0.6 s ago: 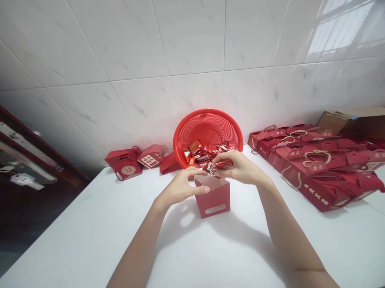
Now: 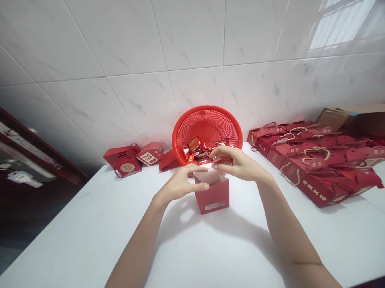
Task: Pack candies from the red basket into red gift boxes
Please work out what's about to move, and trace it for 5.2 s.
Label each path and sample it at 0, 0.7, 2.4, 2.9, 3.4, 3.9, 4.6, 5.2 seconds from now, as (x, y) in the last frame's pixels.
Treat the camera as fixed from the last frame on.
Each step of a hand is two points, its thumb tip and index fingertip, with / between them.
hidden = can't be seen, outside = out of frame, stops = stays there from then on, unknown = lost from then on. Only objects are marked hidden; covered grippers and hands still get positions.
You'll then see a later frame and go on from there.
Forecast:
red gift box with window: (212, 194) (213, 194) (213, 193) (203, 173) (215, 171) (214, 181) (225, 192) (232, 205)
handful of wrapped candies: (219, 161) (212, 168) hidden hidden hidden hidden hidden hidden
left hand: (210, 186)/(210, 170) (210, 186)/(213, 172) (210, 176)/(208, 169) (186, 160)/(187, 158) (203, 144)/(205, 141) (207, 153)/(210, 150) (217, 179)/(217, 170) (219, 185)/(218, 180)

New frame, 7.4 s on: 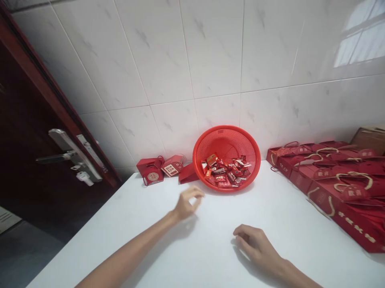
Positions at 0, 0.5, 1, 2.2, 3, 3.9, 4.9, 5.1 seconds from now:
red gift box with window: (187, 174) (185, 174) (184, 177) (222, 234) (222, 231) (222, 231) (223, 225) (223, 226)
dark red ribbon: hidden hidden (181, 189) (196, 178) hidden (365, 124) hidden hidden
left hand: (200, 195)/(204, 196) (180, 179)/(180, 173) (168, 171)/(170, 171) (195, 184)/(196, 186) unknown

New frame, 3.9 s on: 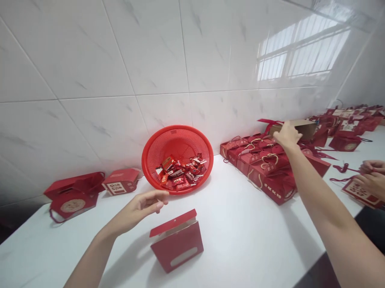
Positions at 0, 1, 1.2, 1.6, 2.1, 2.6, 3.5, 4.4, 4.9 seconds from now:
red gift box with window: (177, 242) (176, 237) (176, 238) (174, 240) (177, 220) stops
handful of wrapped candies: hidden hidden hidden hidden hidden hidden (185, 159) (172, 163) (173, 164)
left hand: (165, 202)/(171, 198) (173, 218)/(177, 206) (173, 208)/(176, 201) (177, 208)/(181, 213) (172, 180)/(178, 184) (206, 213)/(211, 212) (180, 179)/(184, 177) (166, 160)/(165, 160) (170, 163)/(172, 162)
right hand: (273, 132)/(276, 126) (193, 225)/(182, 222) (189, 219)/(181, 214) (185, 221)/(179, 214) (191, 187)/(187, 185) (189, 166)/(186, 164) (188, 153)/(190, 155) (176, 163)/(177, 162) (177, 165)/(175, 158)

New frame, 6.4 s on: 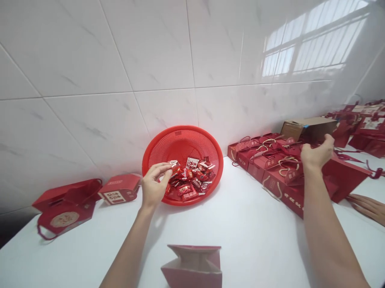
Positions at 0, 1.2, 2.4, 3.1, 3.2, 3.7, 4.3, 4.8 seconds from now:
left hand: (170, 170)/(172, 167) (170, 181)/(175, 179) (177, 174)/(173, 168) (168, 173)/(172, 173) (164, 173)/(169, 172) (165, 190)/(171, 182) (162, 192)/(171, 189) (175, 182)/(180, 182)
right hand: (286, 137)/(287, 130) (192, 164)/(196, 161) (190, 171)/(193, 168) (192, 170)/(196, 168) stops

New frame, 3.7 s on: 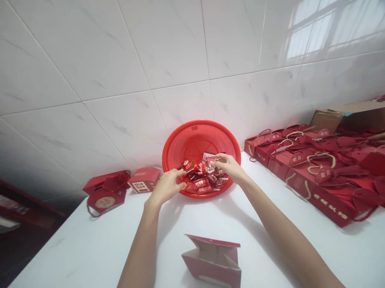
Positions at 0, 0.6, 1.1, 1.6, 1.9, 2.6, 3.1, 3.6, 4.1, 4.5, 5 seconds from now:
handful of wrapped candies: (212, 163) (211, 164) (212, 164) (212, 164) (218, 160) (234, 151) (229, 150) (203, 164) (203, 165) (212, 164) (212, 163)
left hand: (183, 182)/(189, 175) (181, 184)/(188, 182) (192, 175)/(196, 175) (191, 176)/(193, 179) (185, 168)/(188, 171) (175, 164)/(177, 165) (170, 162)/(172, 163) (185, 161)/(186, 162) (199, 171)/(199, 169) (179, 167)/(179, 159) (196, 186)/(196, 170)
right hand: (210, 164)/(213, 161) (210, 164)/(213, 162) (210, 163)/(214, 162) (211, 164)/(214, 162) (216, 156)/(219, 155) (235, 148)/(236, 146) (228, 148)/(228, 147) (202, 163)/(205, 164) (205, 161)/(207, 161) (209, 163)/(210, 160) (211, 163)/(212, 161)

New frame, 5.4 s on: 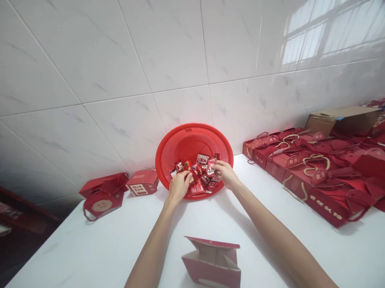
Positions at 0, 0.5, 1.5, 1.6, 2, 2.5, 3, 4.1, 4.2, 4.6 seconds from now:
handful of wrapped candies: (211, 166) (211, 167) (213, 169) (213, 169) (211, 169) (207, 170) (215, 168) (220, 168) (221, 167) (224, 166)
left hand: (189, 173)/(192, 174) (180, 168)/(179, 159) (189, 178)/(192, 179) (188, 175)/(191, 175) (188, 172)/(191, 172) (197, 173)/(200, 172) (184, 172)/(188, 171) (199, 182)/(200, 176) (203, 189)/(204, 178) (207, 178)/(211, 175)
right hand: (210, 166)/(211, 164) (209, 167)/(212, 166) (211, 168)/(214, 167) (211, 168)/(215, 167) (208, 170)/(212, 170) (203, 168)/(205, 169) (212, 164)/(214, 164) (215, 160)/(219, 160) (216, 159)/(220, 160) (225, 159)/(225, 157)

